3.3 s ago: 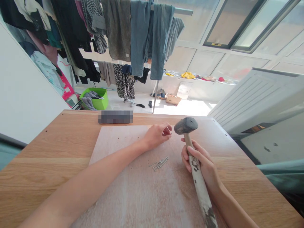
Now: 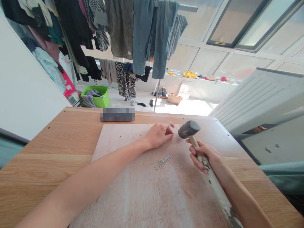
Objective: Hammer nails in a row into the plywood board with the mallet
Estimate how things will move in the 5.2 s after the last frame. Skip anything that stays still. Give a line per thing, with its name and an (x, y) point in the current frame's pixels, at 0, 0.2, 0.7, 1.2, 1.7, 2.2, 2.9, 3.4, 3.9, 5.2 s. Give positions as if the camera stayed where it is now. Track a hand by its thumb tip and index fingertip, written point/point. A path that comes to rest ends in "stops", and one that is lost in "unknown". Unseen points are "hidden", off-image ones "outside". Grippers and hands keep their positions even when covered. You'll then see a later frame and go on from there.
rubber mallet with worn white handle: (204, 162) (202, 165) (202, 162) (196, 164) (199, 163) (196, 164) (195, 164) stops
left hand: (172, 136)/(175, 130) (172, 136)/(175, 130) (172, 136)/(175, 129) (172, 136)/(175, 129) (172, 136)/(175, 130) (172, 136)/(175, 130) (172, 138)/(175, 131) (170, 146)/(170, 147) (161, 163)/(159, 160) (159, 132)/(163, 134)
right hand: (193, 145)/(188, 142) (188, 145)/(188, 147) (193, 143)/(191, 150) (187, 145)/(184, 149) (191, 144)/(190, 150) (188, 145)/(182, 143) (186, 144)/(187, 151) (184, 144)/(184, 148) stops

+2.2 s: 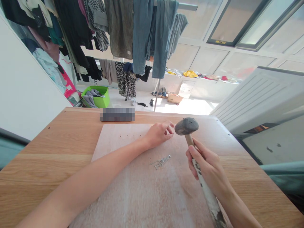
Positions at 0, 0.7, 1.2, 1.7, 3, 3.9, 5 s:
rubber mallet with worn white handle: (196, 163) (195, 164) (194, 165) (193, 165) (194, 165) (194, 164) (204, 165)
left hand: (172, 135)/(175, 129) (172, 137)/(175, 130) (170, 146)/(170, 146) (161, 162)/(158, 160) (159, 132)/(163, 134) (159, 134)/(161, 136) (162, 135)/(165, 135)
right hand: (188, 145)/(182, 143) (186, 143)/(187, 151) (184, 144)/(184, 148) (184, 144)/(184, 148) (184, 144)/(184, 149) (185, 144)/(184, 148) (199, 146)/(191, 145)

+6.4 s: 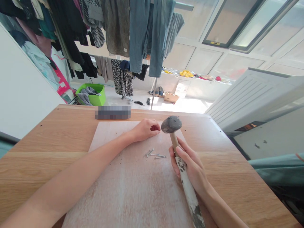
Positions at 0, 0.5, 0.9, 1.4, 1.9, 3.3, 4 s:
rubber mallet with worn white handle: (181, 163) (179, 163) (179, 163) (179, 163) (191, 160) (179, 158) (180, 161)
left hand: (158, 132)/(160, 133) (157, 132)/(160, 133) (158, 132)/(160, 134) (156, 132)/(160, 133) (158, 132)/(159, 133) (158, 132)/(159, 134) (147, 155)/(145, 149)
right hand: (176, 147)/(170, 143) (175, 147)/(167, 139) (175, 147)/(168, 137) (173, 147)/(165, 144) (183, 134)/(179, 133) (169, 141)/(169, 142) (172, 139)/(170, 140)

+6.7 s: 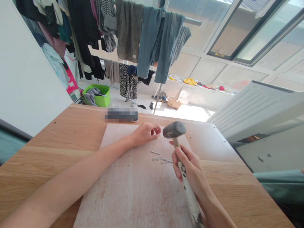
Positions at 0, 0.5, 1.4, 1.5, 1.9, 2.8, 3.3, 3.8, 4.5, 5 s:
rubber mallet with worn white handle: (182, 166) (184, 165) (176, 167) (177, 167) (179, 166) (179, 166) (178, 166) (176, 166) (171, 167) (171, 168)
small steel nail: (155, 153) (155, 153) (155, 153) (155, 153) (155, 153) (150, 131) (152, 133) stops
left hand: (159, 136)/(160, 136) (157, 137)/(162, 132) (157, 138)/(163, 130) (159, 138)/(161, 129) (151, 155)/(152, 150) (141, 136)/(144, 137) (146, 135)/(148, 138) (150, 137)/(152, 136) stops
right hand: (176, 148)/(171, 145) (172, 142)/(172, 146) (166, 146)/(165, 147) (168, 146)/(166, 147) (172, 144)/(169, 143) (172, 144)/(168, 142) (171, 144)/(167, 142) (170, 148)/(165, 144) (165, 149)/(161, 150) (164, 148)/(162, 152)

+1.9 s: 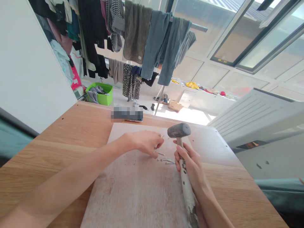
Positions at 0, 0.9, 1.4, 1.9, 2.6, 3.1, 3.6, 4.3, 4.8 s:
rubber mallet with worn white handle: (184, 167) (184, 167) (183, 167) (181, 167) (178, 168) (177, 168) (175, 169) (181, 166) (182, 166)
small steel nail: (160, 153) (155, 132) (157, 133) (157, 134) (157, 135) stops
left hand: (156, 155)/(156, 150) (146, 136)/(149, 137) (151, 135)/(153, 138) (154, 137)/(156, 136) (155, 136)/(156, 137) (156, 137)/(156, 137) (155, 137)/(156, 137) (158, 142)/(154, 137) (159, 162)/(157, 160)
right hand: (178, 145)/(174, 144) (178, 145)/(173, 143) (177, 145)/(172, 143) (176, 149)/(170, 145) (172, 149)/(167, 151) (172, 149)/(168, 152) (169, 150)/(166, 155) (177, 148)/(171, 147) (179, 147)/(174, 147)

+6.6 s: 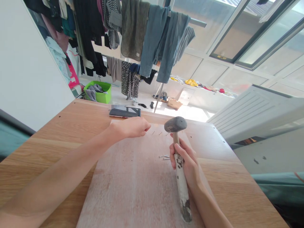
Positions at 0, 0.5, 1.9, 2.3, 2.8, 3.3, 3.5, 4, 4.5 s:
rubber mallet with worn white handle: (179, 161) (179, 161) (162, 161) (162, 162) (162, 164) (181, 159) stops
small steel nail: hidden hidden hidden hidden hidden (163, 156) (167, 157) (162, 155) (154, 158)
left hand: (143, 132)/(143, 134) (145, 135)/(147, 134) (146, 132)/(146, 133) (145, 132)/(145, 134) (145, 132)/(145, 134) (156, 143)/(155, 145) (160, 159)/(160, 160) (154, 153)/(154, 155) (149, 155)/(149, 155)
right hand: (175, 143)/(169, 138) (175, 143)/(169, 139) (157, 143)/(153, 142) (155, 144)/(154, 150) (156, 145)/(155, 152) (180, 140)/(174, 131) stops

